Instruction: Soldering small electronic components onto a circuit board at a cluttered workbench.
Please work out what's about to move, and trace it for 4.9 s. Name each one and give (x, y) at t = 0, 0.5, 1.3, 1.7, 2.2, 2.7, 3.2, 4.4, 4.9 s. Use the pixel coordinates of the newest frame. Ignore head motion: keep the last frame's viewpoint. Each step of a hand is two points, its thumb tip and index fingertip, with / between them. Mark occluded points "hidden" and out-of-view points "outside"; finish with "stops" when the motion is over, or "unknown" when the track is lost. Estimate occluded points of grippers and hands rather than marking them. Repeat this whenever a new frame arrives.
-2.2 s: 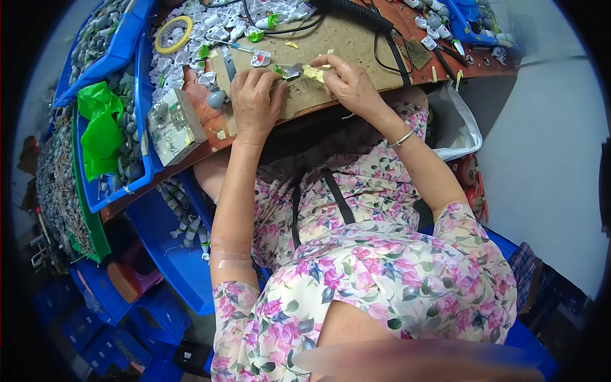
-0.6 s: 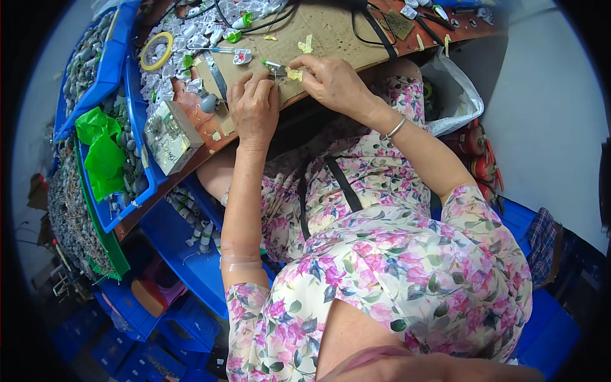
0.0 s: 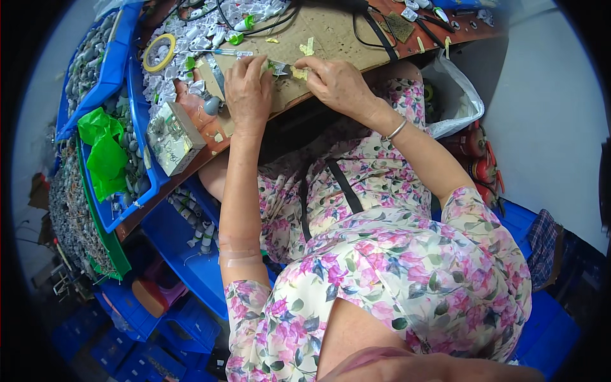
blade with yellow taped handle: (298, 73) (302, 73) (297, 67) (295, 70) (288, 66) (290, 67) (313, 36) stops
white and green plastic shell: (277, 68) (285, 71) (274, 63) (273, 64) (270, 62) (267, 59) (261, 58) (273, 67) (269, 62)
white pen-shaped tool: hidden hidden hidden hidden hidden hidden hidden outside (281, 60)
right hand: (307, 73)/(300, 64) (310, 76)/(302, 64) (304, 74)/(295, 60) (303, 76)/(292, 63) (301, 79)/(288, 62) (301, 79)/(287, 63) (324, 41)/(314, 30) outside (289, 56)/(285, 53)

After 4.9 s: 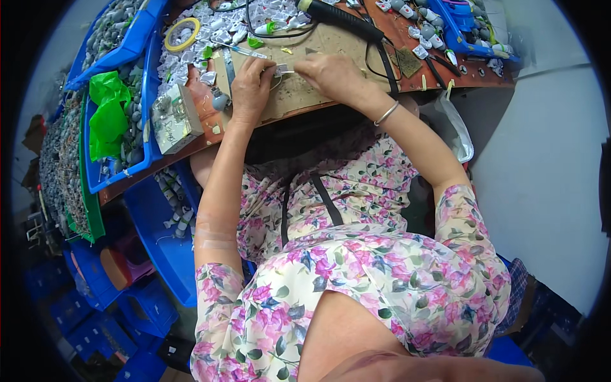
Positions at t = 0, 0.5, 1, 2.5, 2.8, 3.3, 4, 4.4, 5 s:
white and green plastic shell: (281, 70) (283, 70) (286, 70) (278, 69) (274, 71) (269, 67) (267, 66) (262, 69) (264, 79)
white pen-shaped tool: (292, 71) (290, 71) (292, 71) (297, 75) (296, 72) (316, 60) (345, 46) stops
gray bulbs joined by a cord: (221, 102) (222, 101) (223, 100) (218, 100) (215, 101) (215, 101) (213, 102) (212, 104) (260, 86)
left hand: (273, 67)/(271, 65) (275, 67)/(273, 65) (277, 68)/(275, 65) (275, 76)/(270, 74) (269, 72)/(264, 71) (263, 68)/(256, 70) (264, 67)/(257, 74) (256, 66)/(251, 70) (260, 75)/(250, 77)
right hand: (301, 69)/(298, 64) (305, 72)/(300, 68) (306, 70)/(302, 68) (296, 79)/(294, 74) (293, 81)/(288, 77) (319, 36)/(317, 34) (272, 74)/(274, 67) (275, 79)/(266, 75) (270, 84)/(270, 74)

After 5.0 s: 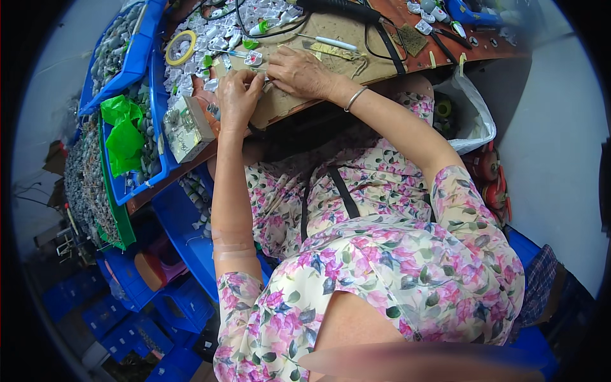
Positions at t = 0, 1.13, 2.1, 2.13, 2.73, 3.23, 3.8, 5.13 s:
white and green plastic shell: (266, 78) (275, 71) (294, 57) (294, 57) hidden hidden hidden hidden
gray bulbs joined by a cord: (264, 86) (260, 93) (271, 77) (272, 77) (267, 80) (267, 78) (268, 78) (250, 89)
left hand: (262, 75)/(253, 78) (264, 91)/(255, 77) (274, 83)/(266, 69) (273, 83)/(266, 69) (263, 87)/(255, 71) (258, 87)/(253, 77) (261, 86)/(260, 75) (237, 113)/(230, 100)
right hand: (273, 82)/(272, 72) (276, 86)/(268, 64) (295, 70)/(294, 46) (295, 69)/(296, 46) (283, 80)/(268, 56) (274, 83)/(275, 69) (275, 81)/(265, 73) (248, 62)/(243, 51)

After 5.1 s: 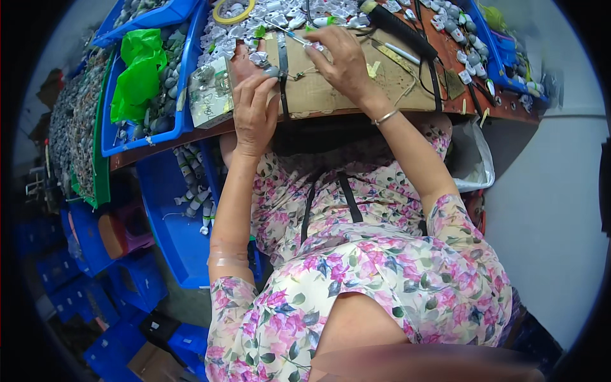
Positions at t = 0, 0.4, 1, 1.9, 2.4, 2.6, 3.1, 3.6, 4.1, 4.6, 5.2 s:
gray bulbs joined by a cord: (296, 75) (323, 66) (319, 68) (313, 70) (312, 68) (307, 71) (276, 82) stops
left hand: (273, 95)/(275, 79) (295, 78)/(295, 69) (290, 79)/(290, 71) (283, 85)/(288, 72) (287, 73)/(284, 70) (283, 77)/(279, 73) (197, 89)/(196, 74) (212, 81)/(211, 66) (215, 80)/(215, 67) (217, 81)/(218, 66) (281, 84)/(280, 70)
right hand: (308, 49)/(309, 36) (379, 73)/(379, 66) (350, 71)/(359, 55) (335, 76)/(348, 53) (335, 76)/(347, 53) (329, 77)/(342, 53) (234, 64)/(233, 57) (237, 76)/(240, 76) (233, 74)/(237, 77) (232, 77)/(239, 81) (327, 32)/(326, 29)

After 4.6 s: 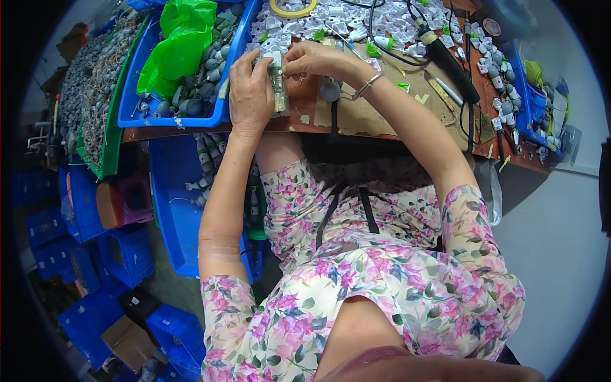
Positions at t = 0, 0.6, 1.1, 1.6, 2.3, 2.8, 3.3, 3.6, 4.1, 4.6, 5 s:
gray bulbs joined by a cord: (330, 92) (330, 92) (365, 90) (363, 87) (364, 88) (362, 88) (366, 87) (319, 88) (320, 91) stops
left hand: (264, 73)/(269, 58) (330, 94)/(335, 80) (338, 88)/(335, 85) (336, 85)/(333, 81) (337, 86)/(332, 83) (337, 87)/(336, 82) (349, 88)/(352, 77) (370, 93)/(377, 87) (375, 96)/(378, 93) (373, 95)/(376, 92) (372, 95)/(374, 90)
right hand: (279, 73)/(285, 78) (389, 56)/(387, 51) (396, 95)/(406, 81) (385, 98)/(404, 81) (387, 97)/(403, 78) (385, 98)/(402, 79) (381, 99)/(401, 83) (382, 103)/(400, 81) (385, 107)/(399, 82) (384, 107)/(396, 83) (386, 101)/(399, 78)

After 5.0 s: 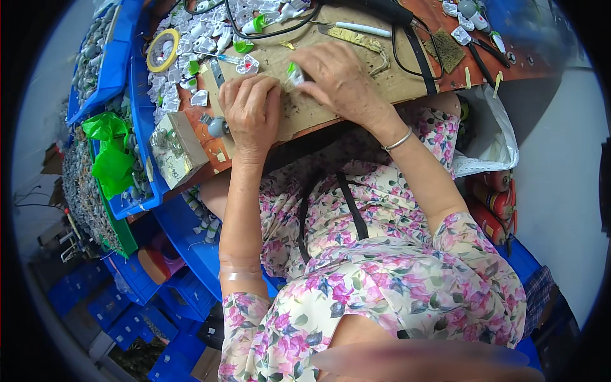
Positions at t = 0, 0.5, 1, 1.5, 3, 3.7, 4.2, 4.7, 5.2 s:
white and green plastic shell: (295, 74) (297, 65) hidden hidden (300, 50) stops
gray bulbs joined by a cord: (218, 127) (276, 85) (278, 78) (257, 96) (247, 106) (249, 101) stops
left hand: (279, 89)/(276, 83) (259, 102)/(252, 92) (252, 97)/(249, 97) (247, 117)/(220, 103) (246, 114)/(232, 101) (243, 111)/(231, 95) (243, 110)/(234, 95) stops
right hand: (299, 85)/(292, 53) (300, 77)/(291, 46) (279, 82)/(275, 68) (289, 70)/(278, 58) (218, 93)/(211, 83) (273, 106)/(259, 92) (274, 105)/(261, 94) (270, 105)/(262, 95) (273, 110)/(263, 98)

